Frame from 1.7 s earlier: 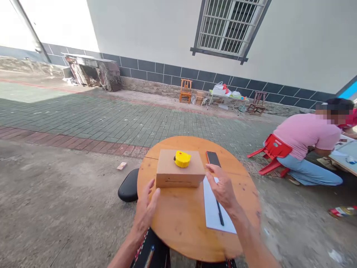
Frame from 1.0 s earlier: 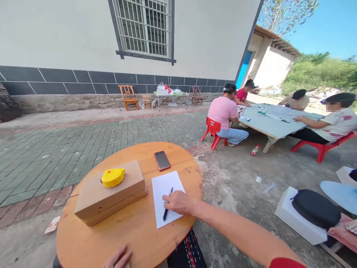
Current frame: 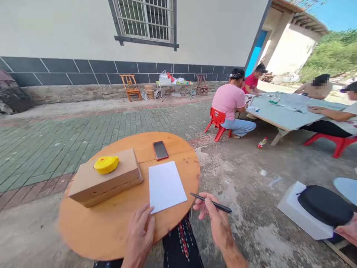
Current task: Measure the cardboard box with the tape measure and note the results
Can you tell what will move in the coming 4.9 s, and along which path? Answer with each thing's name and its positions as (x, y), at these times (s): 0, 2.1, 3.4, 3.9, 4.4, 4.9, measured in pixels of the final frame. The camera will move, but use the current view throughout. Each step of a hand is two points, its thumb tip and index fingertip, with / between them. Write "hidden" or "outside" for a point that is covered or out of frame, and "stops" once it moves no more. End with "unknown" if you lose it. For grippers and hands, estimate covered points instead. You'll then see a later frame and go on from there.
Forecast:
black pen: (211, 203) hidden (191, 192) (192, 192) (191, 194) (187, 198)

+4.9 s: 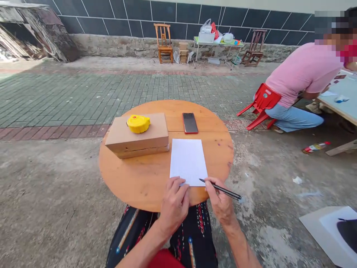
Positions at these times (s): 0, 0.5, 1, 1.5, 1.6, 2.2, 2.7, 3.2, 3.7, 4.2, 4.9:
black pen: (221, 189) (211, 187) (212, 186) (211, 187) (210, 186) (211, 186) (214, 187) (212, 187) (212, 187) (218, 187) (215, 186)
right hand: (207, 182)/(204, 183) (200, 182)/(197, 183) (200, 181)/(197, 183) (199, 181)/(197, 183) (199, 181)/(196, 183) (200, 182)/(197, 186) (201, 181)/(198, 183) stops

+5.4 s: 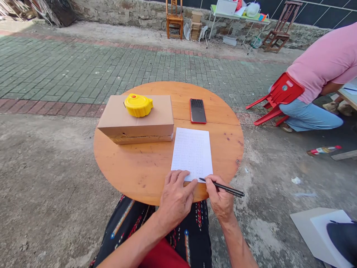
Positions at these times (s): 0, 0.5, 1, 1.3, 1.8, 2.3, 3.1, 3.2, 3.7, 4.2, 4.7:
black pen: (222, 187) (231, 188) (225, 189) (225, 189) (233, 189) (228, 188) (227, 188) (228, 188) (224, 172) (214, 168) (214, 168)
left hand: (190, 189)/(198, 182) (190, 189)/(199, 181) (189, 190)/(199, 182) (189, 190)/(199, 182) (190, 189)/(199, 182) (189, 189)/(199, 182) (189, 189)/(199, 182) (190, 189)/(199, 182) (181, 188)/(191, 182) (167, 182)/(174, 170) (178, 186)/(180, 173)
right hand: (208, 179)/(205, 182) (215, 179)/(211, 181) (212, 180)/(207, 181) (211, 180)/(207, 182) (217, 179)/(212, 182) (214, 179)/(209, 180) (213, 179)/(209, 182) (215, 179)/(211, 182) (222, 167)/(216, 158) (226, 166)/(214, 156) (223, 166)/(213, 157)

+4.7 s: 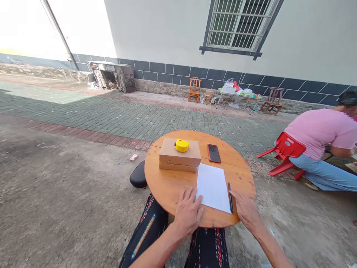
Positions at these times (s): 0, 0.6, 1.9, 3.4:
thin white paper notepad: (213, 187) (207, 194) hidden (211, 196)
left hand: (202, 209)/(204, 198) (192, 216)/(197, 208) (183, 210)/(185, 197) (192, 194)/(194, 187)
right hand: (238, 200)/(229, 192) (213, 220)/(210, 207) unknown

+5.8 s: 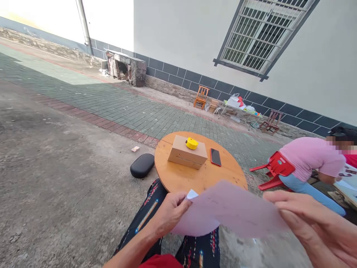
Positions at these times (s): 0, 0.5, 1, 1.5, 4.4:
thin white paper notepad: (213, 220) (220, 230) (201, 239) (197, 229) outside

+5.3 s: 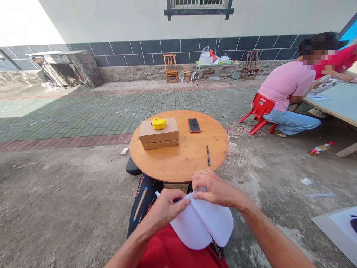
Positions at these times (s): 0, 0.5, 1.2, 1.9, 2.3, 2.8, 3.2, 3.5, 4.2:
thin white paper notepad: (201, 221) (197, 209) (195, 214) (191, 219) (187, 215) (186, 207) (187, 206) (189, 205) (187, 198)
left hand: (191, 199)/(185, 210) (188, 194)/(184, 205) (190, 197)/(188, 207) (184, 199)/(185, 207) (178, 189)/(179, 197) (177, 181)/(176, 192) (178, 180)/(175, 192) (178, 179)/(178, 189) (170, 176)/(174, 180)
right hand: (194, 195)/(195, 196) (203, 205)/(200, 201) (199, 213)/(197, 203) (194, 214)/(191, 228) (201, 205)/(192, 218) (200, 203)/(196, 212) (202, 202)/(199, 215) (202, 201)/(202, 214) (204, 196)/(199, 189)

